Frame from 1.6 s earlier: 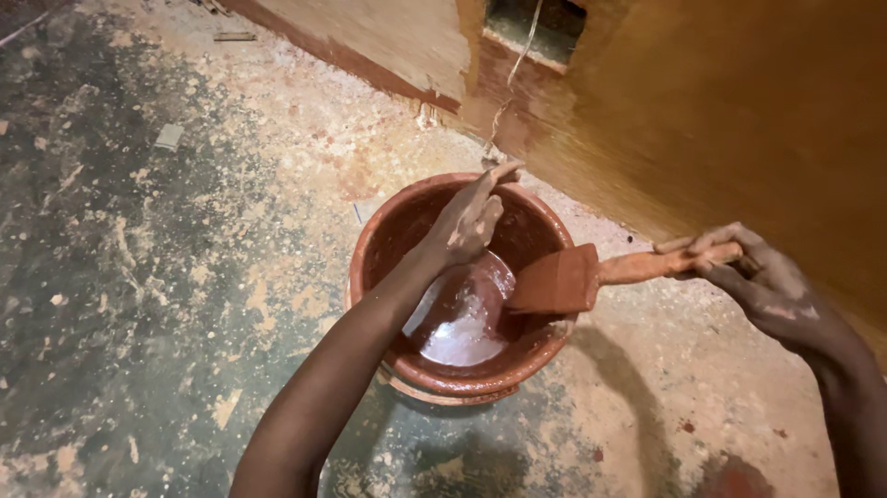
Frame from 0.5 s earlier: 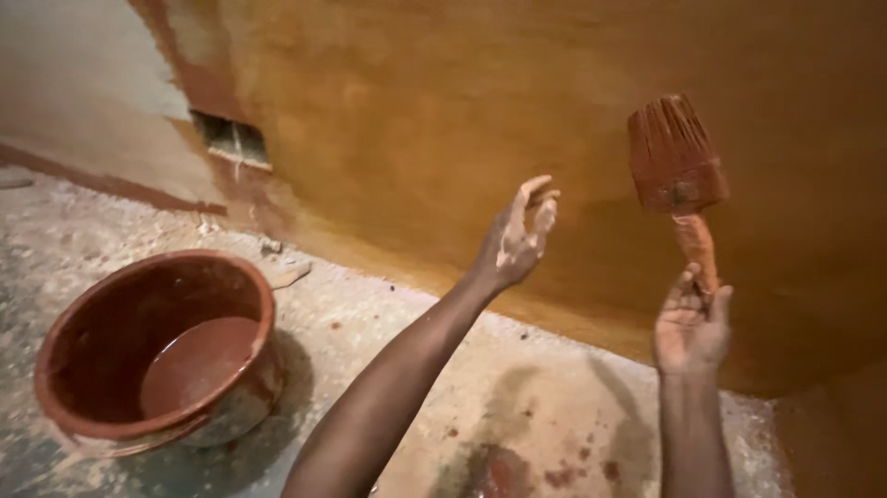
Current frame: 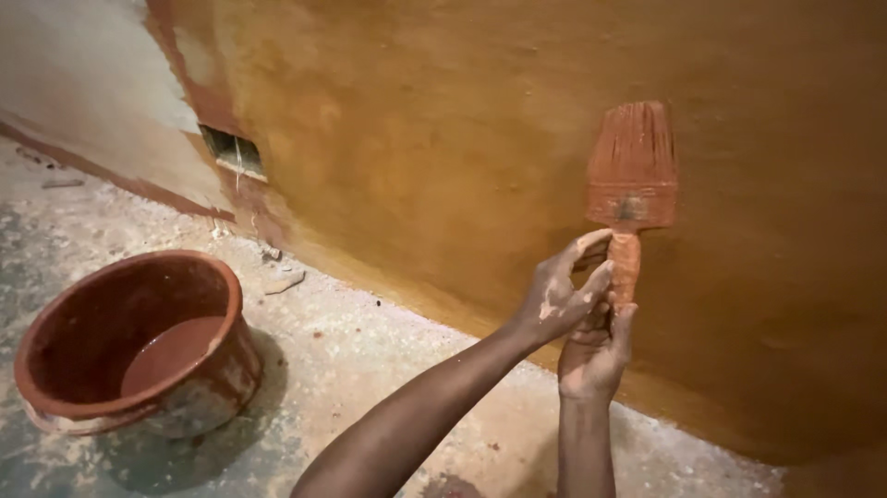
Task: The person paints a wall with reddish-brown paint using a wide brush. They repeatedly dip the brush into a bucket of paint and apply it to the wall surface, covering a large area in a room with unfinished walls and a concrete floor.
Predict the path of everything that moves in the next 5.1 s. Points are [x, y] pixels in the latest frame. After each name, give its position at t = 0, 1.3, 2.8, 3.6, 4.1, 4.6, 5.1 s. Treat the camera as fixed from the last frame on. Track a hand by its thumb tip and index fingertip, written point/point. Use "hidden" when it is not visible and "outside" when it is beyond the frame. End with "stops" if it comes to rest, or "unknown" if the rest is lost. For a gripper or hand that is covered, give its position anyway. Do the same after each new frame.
wide paintbrush with orange handle: [628, 221] [607, 304] [485, 304] [603, 330] [496, 308] [628, 355] [486, 307]
left hand: [613, 265]/[605, 227] [455, 255]/[480, 240] [421, 283]/[436, 267] [421, 286]/[429, 269] [421, 282]/[431, 268] [429, 281]/[443, 265] [423, 277]/[440, 267]
right hand: [631, 305]/[617, 289] [578, 358]/[606, 339] [466, 340]/[492, 312] [564, 353]/[603, 352] [484, 350]/[512, 330] [592, 369]/[627, 375] [484, 359]/[505, 327]

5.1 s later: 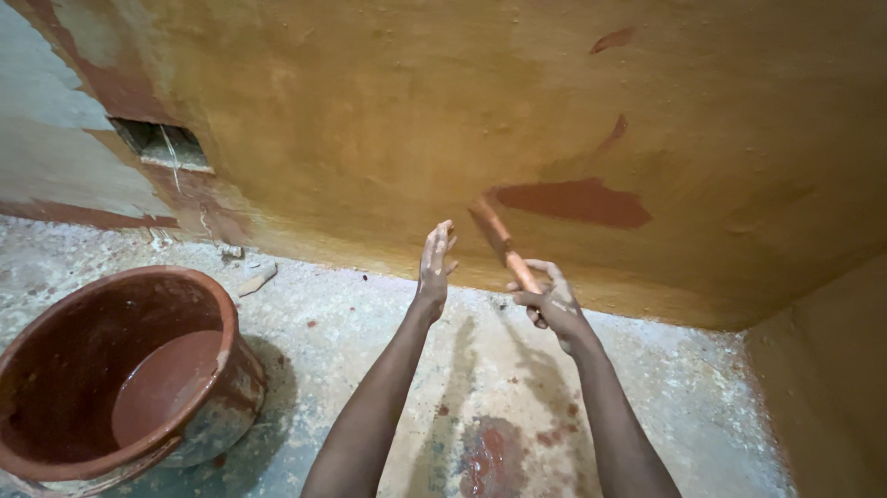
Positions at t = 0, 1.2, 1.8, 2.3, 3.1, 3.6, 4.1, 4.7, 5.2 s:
wide paintbrush with orange handle: [506, 250] [590, 226] [587, 222] [622, 218] [513, 225] [669, 225] [542, 214] [684, 225] [529, 212]
left hand: [439, 234]/[447, 222] [447, 225]/[462, 212] [443, 222]/[458, 208] [436, 222]/[452, 206] unknown
right hand: [517, 300]/[527, 266] [581, 275]/[604, 246] [573, 274]/[600, 245] [604, 263]/[632, 247] [518, 271]/[532, 242] [642, 261]/[671, 248] [535, 257]/[553, 229] [657, 258]/[685, 247] [539, 259]/[548, 230]

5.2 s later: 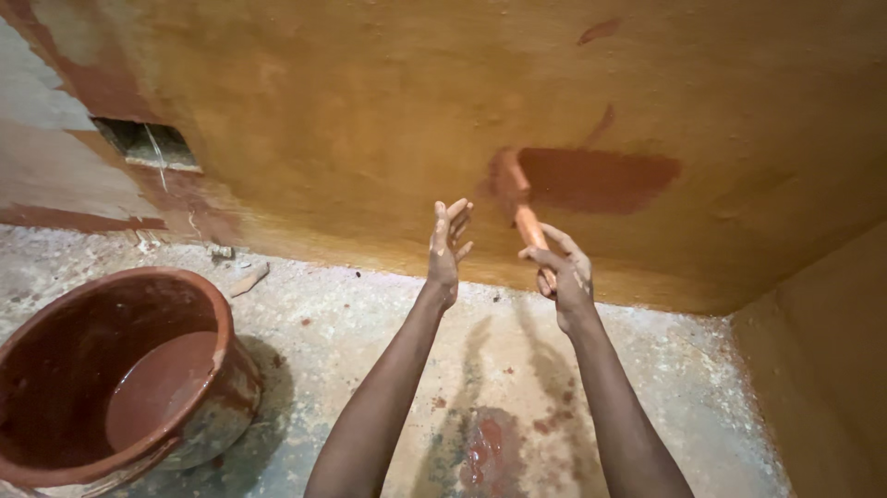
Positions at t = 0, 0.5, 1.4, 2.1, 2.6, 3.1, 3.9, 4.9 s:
wide paintbrush with orange handle: [523, 208] [683, 205] [633, 190] [512, 199] [657, 187] [526, 189] [642, 191] [677, 195]
left hand: [437, 209]/[463, 201] [429, 210]/[452, 200] [426, 207]/[450, 197] [427, 205]/[450, 194] [421, 204]/[445, 195] stops
right hand: [533, 254]/[541, 225] [661, 244]/[683, 230] [626, 237]/[644, 219] [534, 245]/[536, 220] [634, 230]/[660, 223] [528, 237]/[542, 216] [617, 225]/[641, 213] [638, 230]/[666, 222]

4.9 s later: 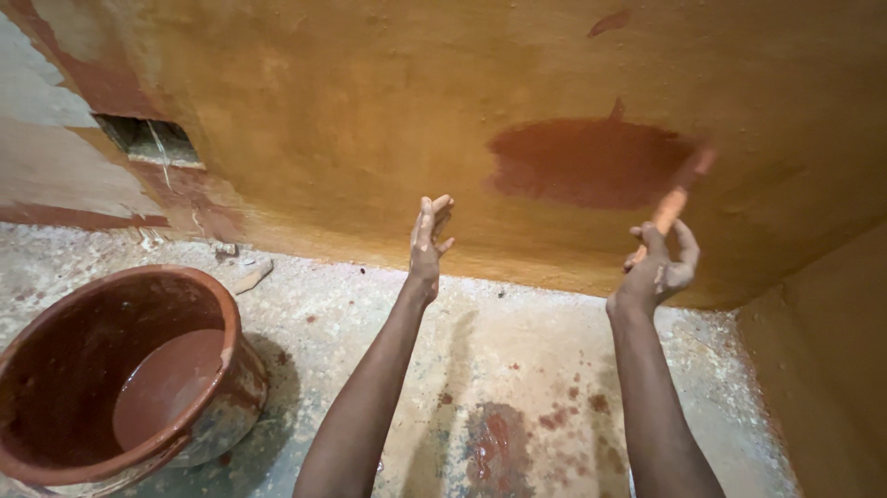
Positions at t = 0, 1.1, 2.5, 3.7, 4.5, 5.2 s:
wide paintbrush with orange handle: [679, 192] [632, 175] [504, 188] [357, 179] [394, 173] [477, 207]
left hand: [422, 205]/[444, 197] [436, 211]/[450, 203] [433, 198]/[445, 189] [371, 200]/[349, 198] [408, 213]/[384, 191] [459, 246]/[457, 207]
right hand: [640, 228]/[669, 219] [608, 225]/[633, 210] [520, 237]/[526, 212] [505, 242]/[516, 221] [500, 238]/[509, 221] [508, 239]/[515, 225]

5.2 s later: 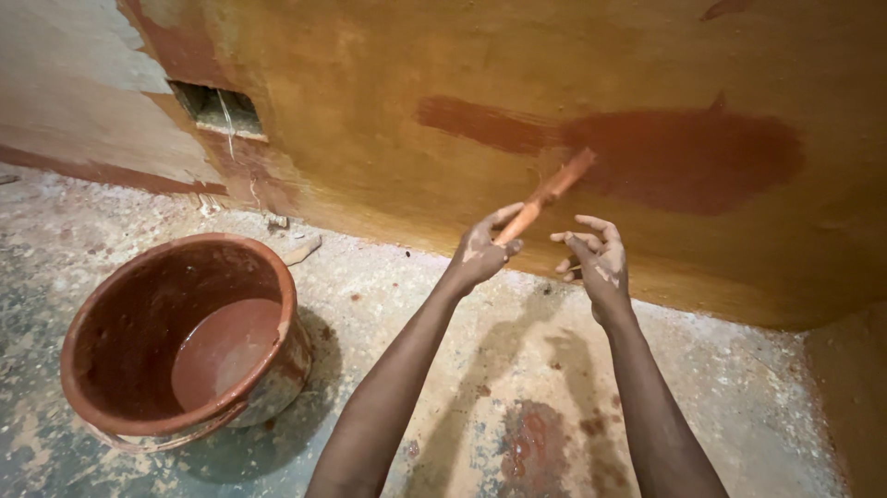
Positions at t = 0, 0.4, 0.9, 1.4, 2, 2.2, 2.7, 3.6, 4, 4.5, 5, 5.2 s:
wide paintbrush with orange handle: [541, 198] [441, 156] [603, 209] [576, 218] [671, 205] [560, 213] [635, 198] [657, 196] [541, 224] [692, 182] [532, 214] [600, 177]
left hand: [517, 237]/[518, 196] [466, 192]/[432, 168] [578, 258]/[582, 215] [488, 196]/[498, 186] [488, 197]/[498, 189] [484, 197]/[494, 190] [481, 197]/[493, 195] [490, 198]/[503, 195] [482, 196]/[495, 193] [478, 192]/[493, 189] stops
right hand: [570, 235]/[579, 220] [578, 240]/[586, 226] [577, 239]/[573, 237] [557, 255]/[587, 240] [614, 237]/[669, 225] [547, 265]/[570, 231] [594, 233]/[644, 220] [609, 246]/[656, 222] [537, 271]/[552, 238] [644, 224]/[697, 206] [542, 261]/[555, 222] [587, 235]/[614, 205]

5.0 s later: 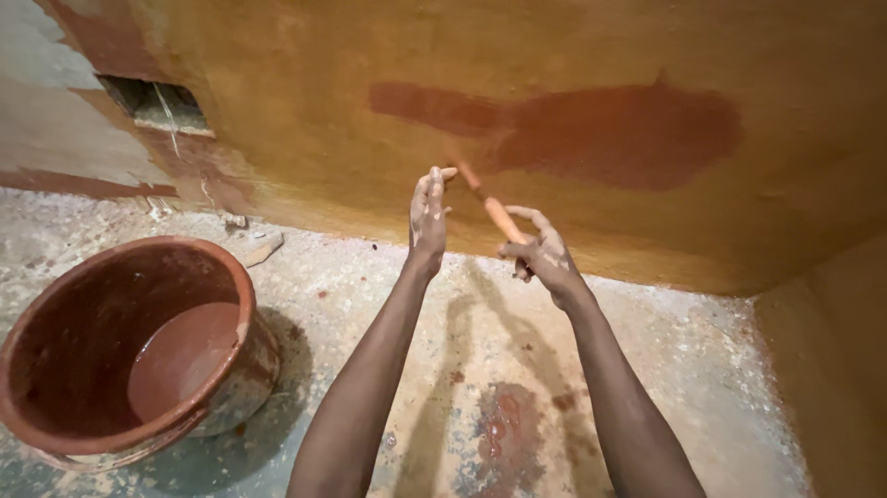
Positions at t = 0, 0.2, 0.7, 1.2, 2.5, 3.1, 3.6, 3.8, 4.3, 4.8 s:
wide paintbrush with orange handle: [488, 199] [552, 158] [630, 141] [648, 145] [704, 156] [695, 144] [609, 158] [527, 173] [739, 179] [592, 178]
left hand: [433, 175]/[452, 172] [431, 173]/[448, 170] [469, 183]/[452, 167] [475, 182]/[468, 180] [429, 166]/[444, 165] [445, 164]/[464, 168] [457, 171]/[476, 175] [473, 177]/[488, 181] [475, 183]/[487, 189] [529, 220]/[523, 216]
right hand: [501, 246]/[511, 206] [543, 217]/[568, 185] [601, 190]/[632, 166] [639, 197]/[659, 179] [673, 195]/[696, 182] [682, 203]/[702, 188] [608, 214]/[622, 191] [561, 228]/[562, 205] [733, 223]/[744, 216] [574, 229]/[591, 214]

